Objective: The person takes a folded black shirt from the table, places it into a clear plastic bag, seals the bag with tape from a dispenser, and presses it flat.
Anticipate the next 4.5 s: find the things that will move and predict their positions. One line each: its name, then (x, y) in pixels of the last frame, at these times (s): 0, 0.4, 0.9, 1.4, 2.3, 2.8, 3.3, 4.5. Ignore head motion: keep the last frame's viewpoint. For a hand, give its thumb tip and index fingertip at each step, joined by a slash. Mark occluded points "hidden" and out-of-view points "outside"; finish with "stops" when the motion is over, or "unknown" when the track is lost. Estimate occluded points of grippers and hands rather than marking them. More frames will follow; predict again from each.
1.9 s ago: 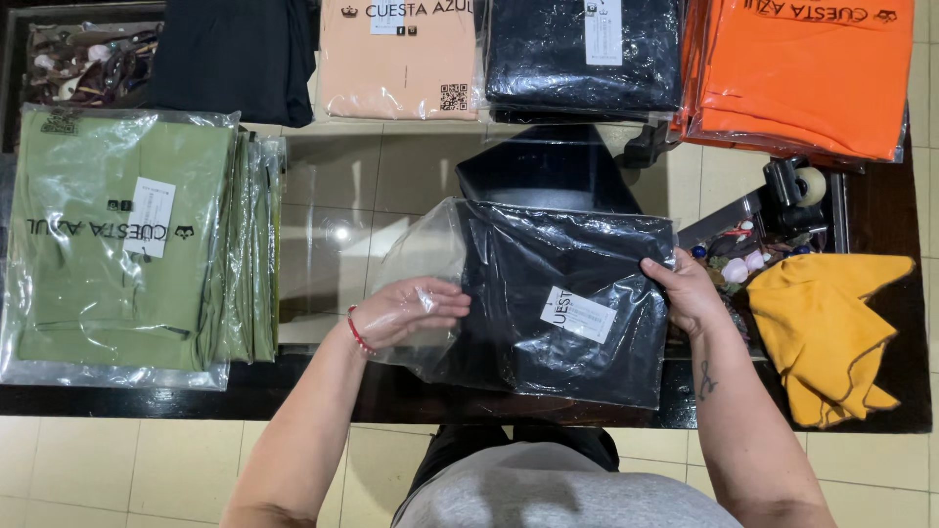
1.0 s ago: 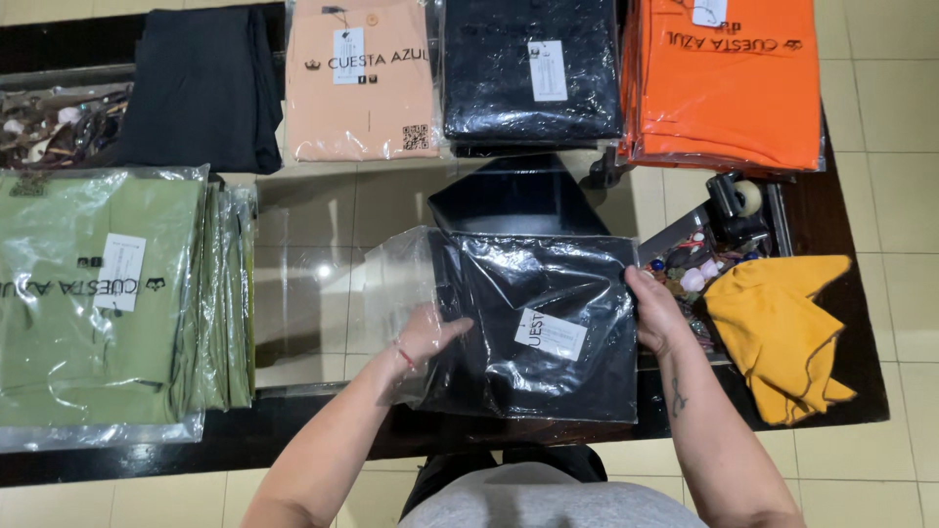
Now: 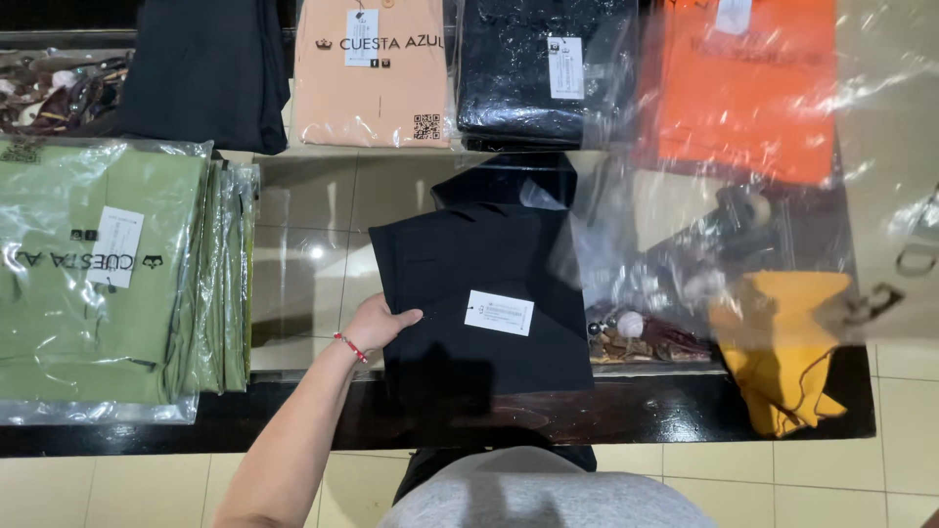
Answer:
black garment with white tag: (484, 304) (478, 305) (459, 304) (458, 310) (450, 301) (455, 304) (455, 303) (505, 305)
clear plastic bag with logo: (658, 188) (724, 87) (652, 99) (641, 106) stops
left hand: (421, 321)/(419, 315) (416, 317)/(415, 312) (387, 305)/(357, 294) (403, 313)/(363, 294) (456, 332)/(453, 316) (462, 340)/(445, 282) (456, 300)/(460, 286) (414, 345)/(398, 300)

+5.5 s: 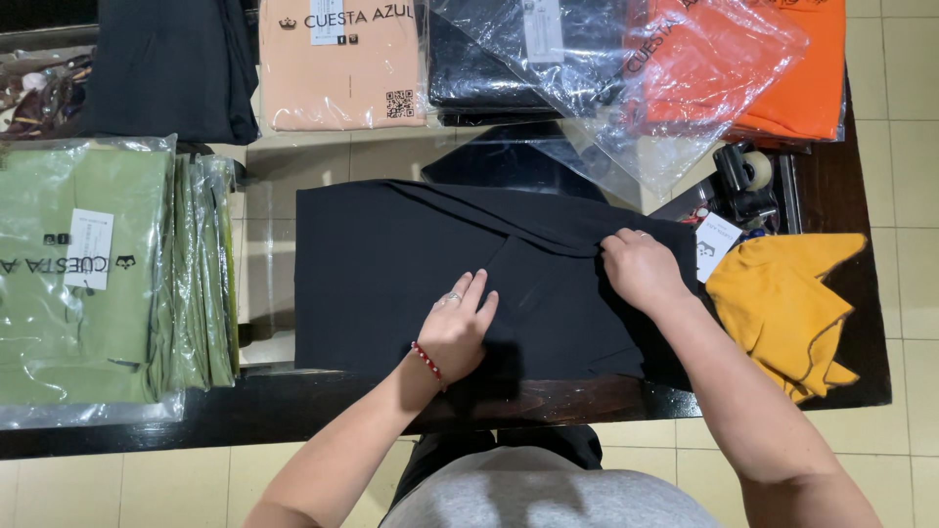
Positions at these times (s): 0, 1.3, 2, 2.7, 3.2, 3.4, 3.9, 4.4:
black garment with white tag: (496, 279) (500, 285) (500, 287) (489, 286) (483, 294) (491, 293) (507, 292) (499, 287)
left hand: (481, 347)/(494, 304) (425, 215)/(432, 178) (372, 217)/(382, 200) (529, 284)/(520, 233) (547, 302)/(534, 248) (548, 303)/(535, 248) (547, 303)/(528, 242) (549, 303)/(528, 243)
right hand: (608, 261)/(612, 257) (631, 248)/(629, 237) (633, 278)/(623, 265) (635, 292)/(636, 270) (675, 294)/(693, 304) (662, 282)/(674, 292) (673, 293)/(674, 281) (592, 284)/(612, 247)

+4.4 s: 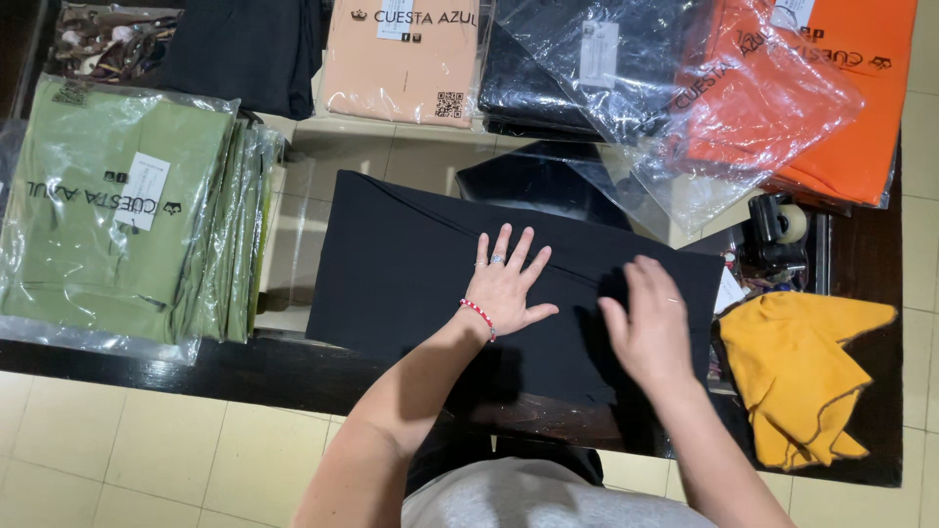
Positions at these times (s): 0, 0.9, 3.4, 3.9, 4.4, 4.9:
black garment with white tag: (514, 293) (514, 297) (570, 319) (566, 321) (587, 321) (583, 320)
left hand: (560, 317)/(549, 256) (376, 234)/(357, 202) (526, 245)/(513, 255) (538, 262)/(525, 263) (556, 255)/(543, 258) (567, 250)/(558, 230)
right hand: (607, 305)/(632, 272) (468, 274)/(495, 241) (566, 390)/(542, 366) (633, 396)/(640, 401) (667, 400)/(685, 410) (657, 364)/(694, 366)

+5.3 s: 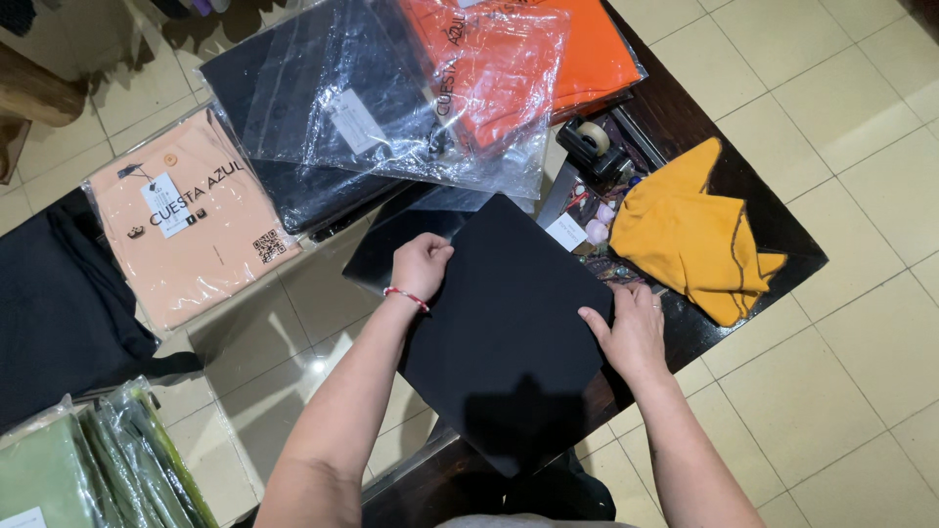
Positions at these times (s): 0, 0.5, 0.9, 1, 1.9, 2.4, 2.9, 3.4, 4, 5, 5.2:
black garment with white tag: (506, 330) (505, 330) (510, 331) (511, 332) (509, 289) (450, 343) (446, 342) (449, 345) (449, 346) (446, 341) (448, 350)
left hand: (454, 256)/(451, 253) (469, 254)/(456, 258) (470, 251)/(458, 247) (478, 250)/(462, 242) (418, 303)/(425, 271) (372, 433)/(386, 422) (436, 450)/(431, 416) (448, 451)/(444, 417) (391, 350)/(376, 341) (410, 347)/(393, 313) (384, 365)/(364, 337)
right hand: (585, 319)/(613, 296) (583, 317)/(612, 296) (585, 324)/(616, 291) (585, 326)/(616, 290) (620, 345)/(628, 330) (532, 443)/(519, 417) (500, 429)/(507, 403) (480, 337)/(513, 304) (494, 381)/(513, 346) (477, 330)/(494, 294) (513, 340)/(528, 310)

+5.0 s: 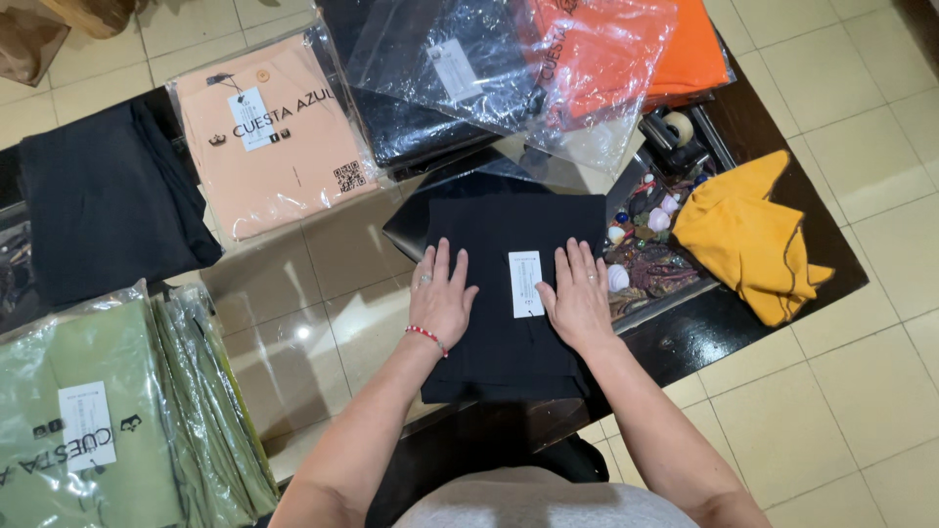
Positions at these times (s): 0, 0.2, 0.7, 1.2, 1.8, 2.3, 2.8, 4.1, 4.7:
black garment with white tag: (511, 296) (513, 303) (518, 305) (510, 302) (501, 304) (503, 306) (509, 301) (528, 304) (555, 332)
left hand: (476, 296)/(463, 262) (449, 309)/(434, 279) (426, 314)/(422, 310) (427, 307)/(427, 307) (430, 306)/(430, 305) (444, 308)/(430, 306) (445, 303)/(433, 303) (512, 311)/(485, 270) (519, 305)/(490, 269)
right hand: (542, 290)/(561, 261) (576, 304)/(593, 280) (584, 323)/(604, 299) (458, 409)/(445, 362) (487, 357)/(477, 342) (450, 395)/(443, 376) (439, 392)/(444, 376) (538, 307)/(556, 262) (611, 160)/(634, 155)

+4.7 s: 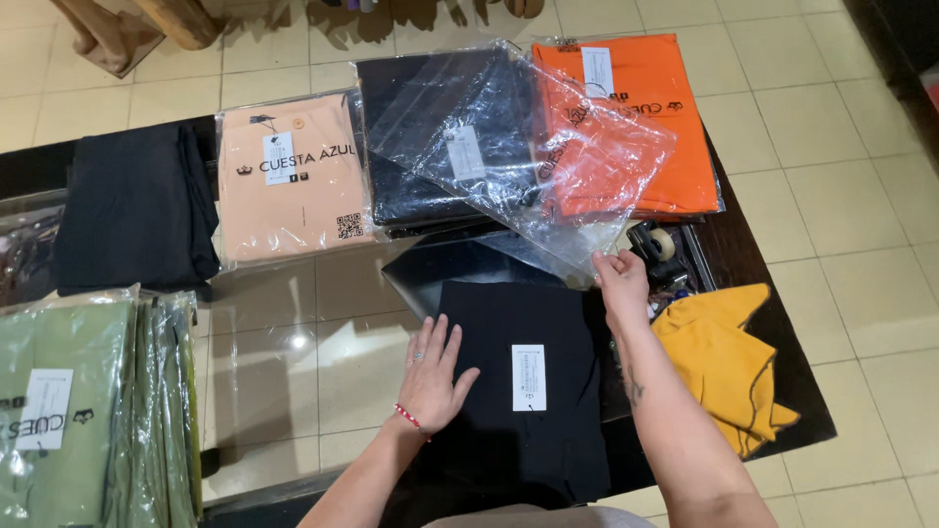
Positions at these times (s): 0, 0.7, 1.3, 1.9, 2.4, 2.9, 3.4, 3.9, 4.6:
black garment with white tag: (514, 384) (514, 384) (514, 384) (514, 384) (514, 384) (514, 384) (514, 388) (522, 376) (535, 384)
clear plastic bag with logo: (525, 161) (494, 279) (417, 404) (387, 357) (350, 382) (326, 390) (321, 392) (340, 379) (325, 392)
left hand: (479, 377)/(460, 336) (432, 316)/(428, 305) (334, 421)/(346, 392) (270, 338)/(309, 315) (428, 404)/(412, 341) (377, 460)/(365, 412) (454, 488)/(441, 419) (432, 468)/(429, 426) (460, 436)/(439, 408)
right hand: (595, 257)/(621, 256) (571, 385)/(526, 369) (572, 295)/(539, 290) (590, 412)/(532, 379) (433, 433)/(424, 417) outside/(375, 526) (577, 427)/(607, 413) (595, 396)/(612, 374) (677, 385)/(683, 365)

